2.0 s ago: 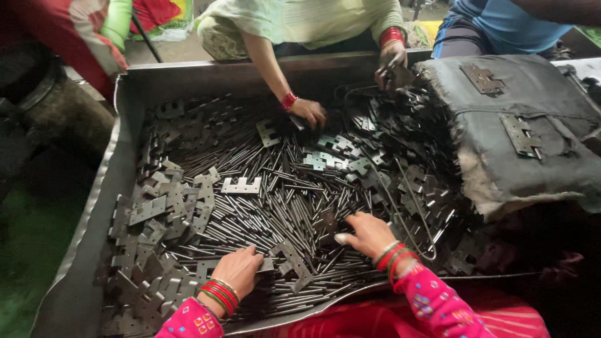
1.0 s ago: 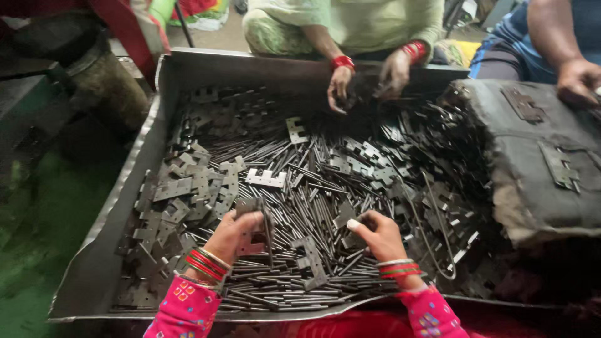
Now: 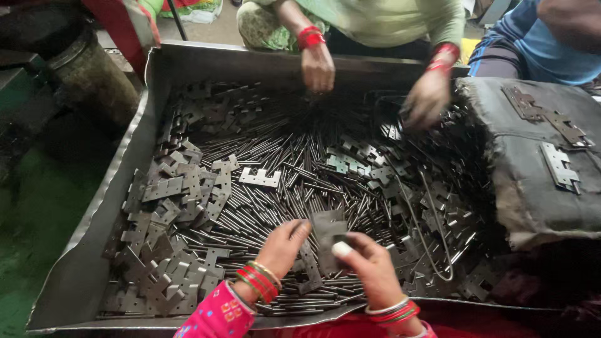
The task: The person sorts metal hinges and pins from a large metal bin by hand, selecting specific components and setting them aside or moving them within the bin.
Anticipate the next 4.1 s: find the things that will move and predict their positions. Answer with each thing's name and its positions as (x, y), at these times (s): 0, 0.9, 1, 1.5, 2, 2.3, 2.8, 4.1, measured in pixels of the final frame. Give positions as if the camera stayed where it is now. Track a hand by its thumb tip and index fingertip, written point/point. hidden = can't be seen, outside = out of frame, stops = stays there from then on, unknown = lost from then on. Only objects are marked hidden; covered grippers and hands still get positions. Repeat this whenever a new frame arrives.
notched steel hinge leaf: (326, 242) (589, 175) (581, 183) outside stops
notched steel hinge leaf: (336, 240) outside (595, 185) outside stops
notched steel hinge leaf: (308, 269) (262, 244) (262, 244) (254, 206) (302, 245) (314, 264) (254, 203) (313, 242)
notched steel hinge leaf: hidden hidden hidden hidden (362, 238) (351, 251) (349, 251) (325, 238)
left hand: (308, 224)/(307, 224) (262, 234)/(261, 224) (264, 237)/(258, 229) (253, 225)/(258, 198) (307, 253)/(304, 239) (306, 272)/(309, 254) (250, 184)/(266, 190) (229, 249)/(216, 238)
right hand: (342, 250)/(339, 238) outside (591, 185)/outside (392, 250)/(399, 238) (367, 264)/(372, 246) (355, 255)/(369, 239) (354, 257)/(360, 241) (331, 250)/(328, 240)

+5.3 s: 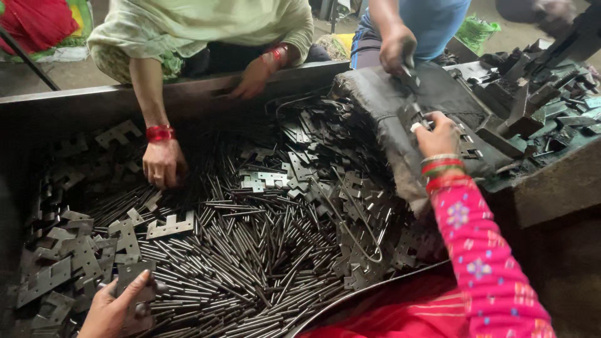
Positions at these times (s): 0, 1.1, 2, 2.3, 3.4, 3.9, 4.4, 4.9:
notched steel hinge leaf: (411, 120) (422, 136) hidden hidden hidden hidden hidden hidden
notched steel hinge leaf: (420, 117) (431, 135) hidden hidden hidden hidden hidden hidden
notched steel hinge leaf: (136, 296) (241, 297) (217, 296) (207, 288) (326, 183) (419, 138) stops
notched steel hinge leaf: hidden (320, 265) (228, 289) (220, 279) (336, 178) (428, 136) stops
notched steel hinge leaf: hidden hidden hidden hidden (162, 288) (137, 281) (156, 294) (246, 287)
notched steel hinge leaf: hidden hidden (315, 252) (315, 252) (315, 252) (315, 252) (317, 245) (303, 250)
left hand: (140, 276)/(148, 278) (227, 304)/(233, 296) (203, 258)/(236, 263) (197, 259)/(223, 255) (164, 299)/(156, 287) (132, 291)/(114, 263) (138, 273)/(157, 267) (235, 289)/(241, 276)
right hand: (418, 123)/(429, 116) (320, 256)/(321, 248) (224, 254)/(227, 254) (243, 263)/(242, 259) (341, 196)/(342, 189) (400, 156)/(416, 148) (332, 262)/(324, 241) (312, 258)/(315, 249)

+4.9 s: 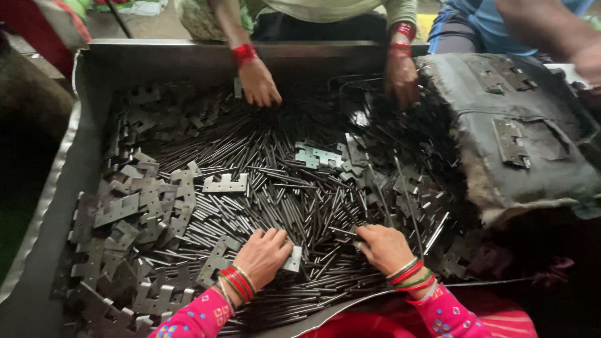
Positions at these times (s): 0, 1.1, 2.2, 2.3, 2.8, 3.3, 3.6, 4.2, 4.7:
notched steel hinge leaf: (289, 257) (269, 253) (249, 235) (245, 232) (266, 245) (437, 146) (502, 130) (517, 141) hidden
notched steel hinge leaf: (349, 235) (339, 233) (268, 216) (261, 231) (277, 240) (452, 144) (517, 130) (528, 142) hidden
notched steel hinge leaf: (217, 260) (217, 260) hidden hidden hidden (241, 243) (234, 230) (220, 222) (271, 235)
notched steel hinge leaf: hidden hidden (371, 239) (371, 239) (371, 239) (371, 239) (371, 239) (362, 235) (349, 236)
left hand: (278, 257)/(286, 246) (260, 258)/(263, 253) (238, 203)/(257, 208) (221, 204)/(257, 211) (241, 206)/(259, 211) (241, 252)/(232, 241) (224, 212)/(236, 215) (209, 208)/(225, 215) (265, 237)/(273, 221)
right hand: (357, 244)/(361, 236) (345, 242)/(348, 233) (276, 236)/(280, 221) (258, 255)/(265, 233) (286, 251)/(282, 240) (456, 165)/(460, 158) (517, 130)/(531, 123) (361, 249)/(376, 241) (354, 243)/(360, 233)

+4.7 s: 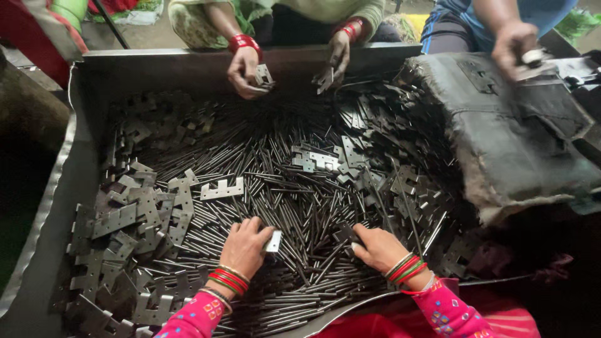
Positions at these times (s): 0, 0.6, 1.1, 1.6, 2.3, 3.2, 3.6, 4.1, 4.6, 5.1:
notched steel hinge leaf: (269, 240) (252, 236) (257, 241) (301, 248) (403, 162) (507, 128) (507, 128) hidden hidden hidden
notched steel hinge leaf: (347, 238) (304, 220) (268, 238) (310, 243) (417, 157) (516, 127) (516, 127) hidden hidden hidden
notched steel hinge leaf: hidden hidden hidden (187, 281) (192, 266) (217, 277) (222, 256) (211, 234) (228, 253) (253, 269)
notched steel hinge leaf: hidden hidden hidden hidden hidden hidden (389, 263) (348, 233) (320, 245) (267, 260)
left hand: (263, 242)/(271, 226) (255, 218)/(270, 214) (253, 215)/(275, 218) (185, 309)/(178, 296) (163, 248)/(170, 241) (220, 267)/(233, 271) (230, 259)/(227, 250) (228, 241)/(224, 233) (231, 223)/(243, 231) (246, 226)/(273, 236)
right hand: (353, 245)/(359, 234) (309, 230)/(309, 219) (280, 255)/(277, 242) (316, 248)/(312, 246) (423, 175)/(425, 167) (378, 237)/(385, 224) (396, 277)/(379, 252) (367, 229)/(364, 224) (327, 225)/(325, 224) (275, 229)/(276, 222)

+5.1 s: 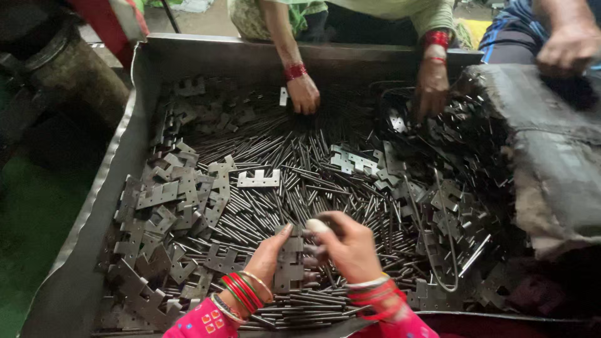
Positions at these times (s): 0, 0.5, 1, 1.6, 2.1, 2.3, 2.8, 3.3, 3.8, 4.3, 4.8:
notched steel hinge leaf: (287, 263) (313, 255) (329, 241) (568, 153) (568, 143) (568, 143) hidden hidden hidden hidden hidden
notched steel hinge leaf: (302, 256) (325, 252) (340, 239) (585, 154) (581, 145) (581, 145) hidden hidden hidden hidden hidden
notched steel hinge leaf: (222, 260) (231, 245) (239, 230) (224, 207) (225, 230) (248, 226) (287, 236) (274, 225) (297, 247) (304, 247) (322, 248)
notched steel hinge leaf: hidden hidden hidden (428, 302) (420, 290) (412, 289) (358, 257) (350, 252) (307, 246) (315, 244) (333, 243)
left hand: (284, 220)/(308, 234) (269, 234)/(258, 223) (253, 243)/(244, 220) (214, 227)/(219, 195) (219, 224)/(230, 218) (250, 230)/(258, 227) (277, 246)/(282, 231) (279, 216)/(284, 219) (284, 211)/(307, 224) (289, 216)/(300, 221) (217, 270)/(211, 265)
right hand: (313, 227)/(314, 221) (330, 260)/(325, 252) (346, 251)/(341, 242) (572, 152)/outside (429, 293)/(418, 272) (415, 292)/(418, 274) (355, 265)/(376, 255) (348, 260)/(368, 250) (305, 247)/(309, 245) (321, 252)/(316, 248) (341, 254)/(336, 250)

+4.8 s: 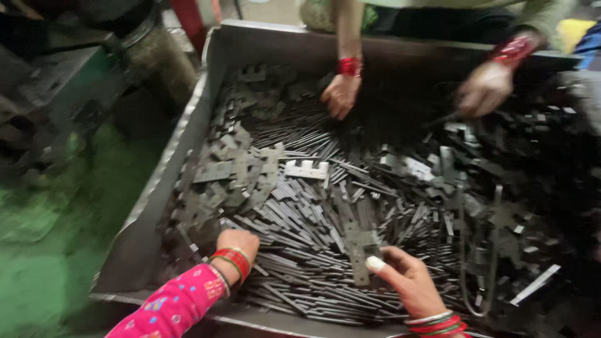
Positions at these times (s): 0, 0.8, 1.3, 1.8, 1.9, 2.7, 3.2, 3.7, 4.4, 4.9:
notched steel hinge leaf: (359, 253) outside outside outside outside outside hidden hidden hidden hidden
notched steel hinge leaf: (370, 250) outside outside outside outside outside hidden hidden hidden hidden
notched steel hinge leaf: (230, 227) (217, 220) (299, 239) (331, 257) (335, 252) (310, 227) (325, 236) (521, 181) outside outside
notched steel hinge leaf: hidden (375, 277) (373, 267) (388, 262) (399, 264) (383, 248) (335, 238) (536, 183) outside outside
long bent wire hook: (484, 249) (484, 249) (484, 249) (484, 249) (484, 249) (484, 249) (484, 249) (484, 249) (484, 249) (451, 214)
left hand: (250, 257)/(245, 251) (216, 193)/(226, 196) (315, 253)/(305, 249) (322, 266)/(327, 253) (326, 255)/(332, 246) (323, 211)/(332, 216) (323, 208)/(347, 216) (320, 215)/(333, 229) (338, 248)/(337, 242) (339, 222)/(338, 209)
right hand: (375, 262)/(370, 257) outside (378, 278)/(399, 273) (397, 271)/(397, 259) (423, 272)/(418, 258) (391, 246)/(394, 228) (363, 246)/(359, 236) (540, 211)/(543, 208) (484, 250)/(510, 252) (453, 237)/(467, 233)

